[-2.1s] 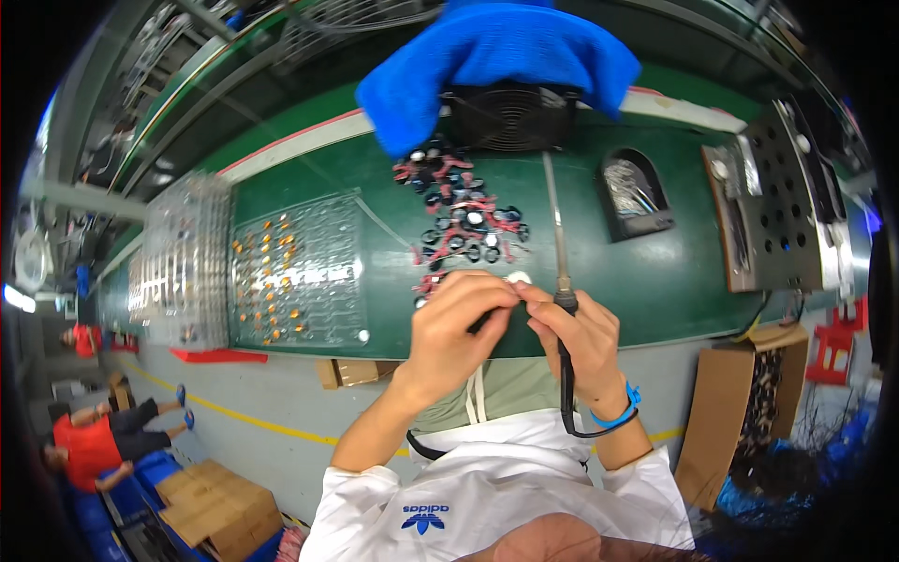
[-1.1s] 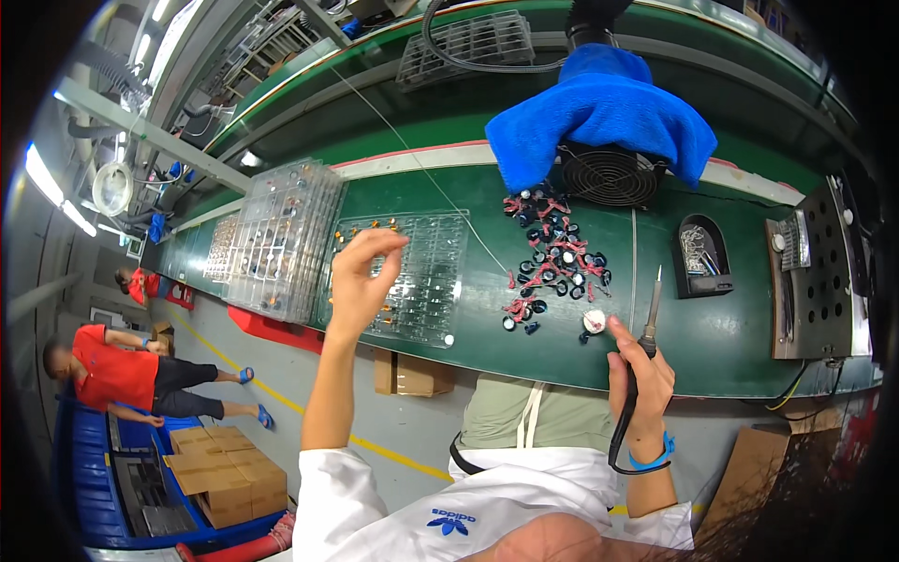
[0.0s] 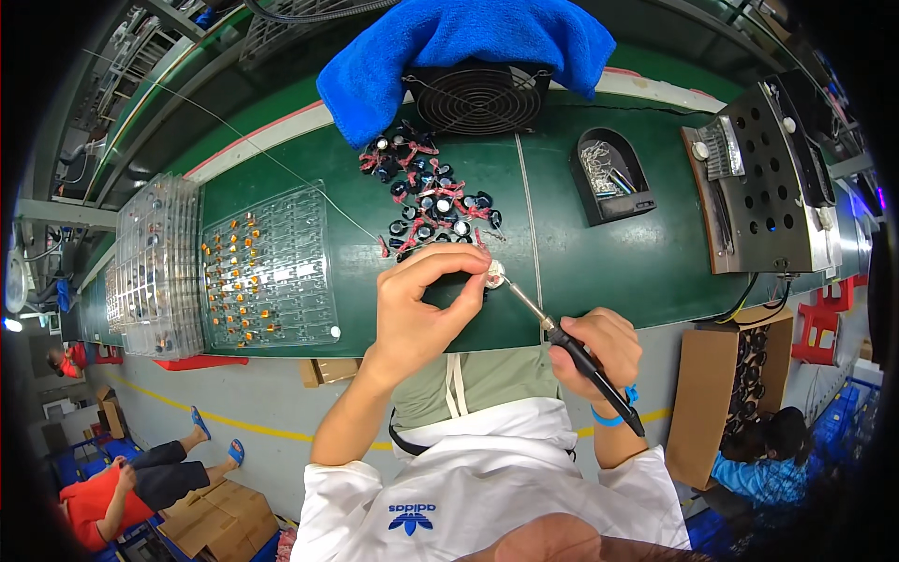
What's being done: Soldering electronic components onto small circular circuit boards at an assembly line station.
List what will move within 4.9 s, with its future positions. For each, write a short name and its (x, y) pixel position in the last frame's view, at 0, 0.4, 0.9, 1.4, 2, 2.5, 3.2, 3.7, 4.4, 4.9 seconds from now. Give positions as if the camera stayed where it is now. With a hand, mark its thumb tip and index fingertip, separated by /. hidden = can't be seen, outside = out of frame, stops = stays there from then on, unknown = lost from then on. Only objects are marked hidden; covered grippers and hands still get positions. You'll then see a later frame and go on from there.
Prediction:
black-handled soldering iron: (565, 341) (559, 340) (560, 341) (587, 330) (639, 285) (646, 282) (588, 324) (586, 325) (595, 324) (638, 263)
right hand: (546, 348)/(569, 322) (540, 346)/(560, 323) (540, 348)/(561, 323) (563, 344)/(591, 305) (613, 286)/(645, 263) (621, 282)/(645, 248) (569, 345)/(572, 302) (565, 346)/(569, 302) (571, 347)/(578, 300) (618, 268)/(638, 236)

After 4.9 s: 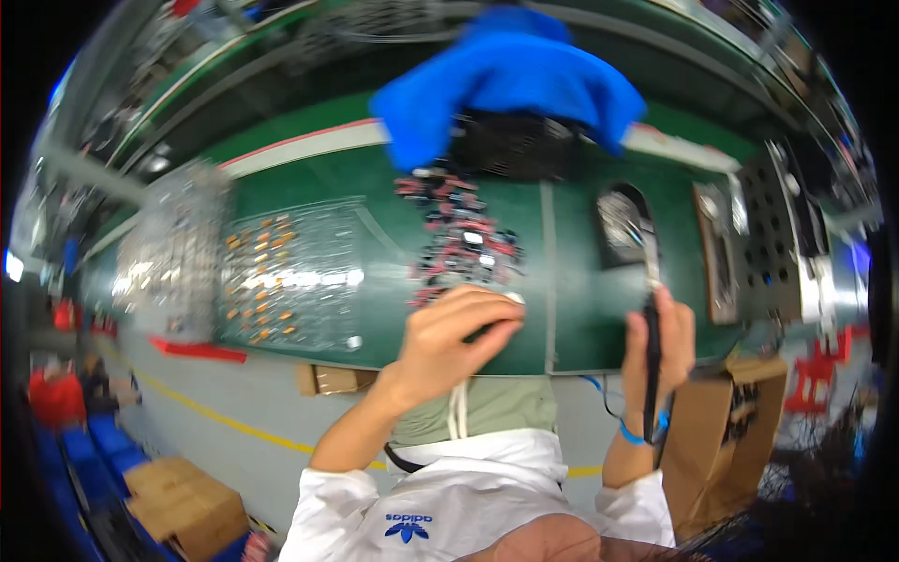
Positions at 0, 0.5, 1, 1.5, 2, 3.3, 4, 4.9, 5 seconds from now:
black-handled soldering iron: (653, 312) (631, 299) (622, 319) (602, 325) (605, 324) (591, 320) (599, 333) (571, 382) (570, 382)
black round component with red wires: hidden hidden (466, 293) (452, 296) (454, 293) (520, 321) stops
left hand: (508, 322)/(514, 311) (210, 241)/(205, 230) (187, 185)/(186, 173) (437, 304)/(436, 286) (426, 279)/(426, 267) (320, 250)/(323, 232) (350, 250)/(350, 238) (509, 306)/(515, 297) (509, 307)/(514, 298)
right hand: (635, 314)/(656, 287) (619, 308)/(639, 272) (603, 326)/(626, 290) (567, 339)/(578, 313) (569, 327)/(579, 301) (554, 327)/(551, 312) (558, 337)/(576, 321) (551, 381)/(575, 362) (549, 382)/(573, 362)

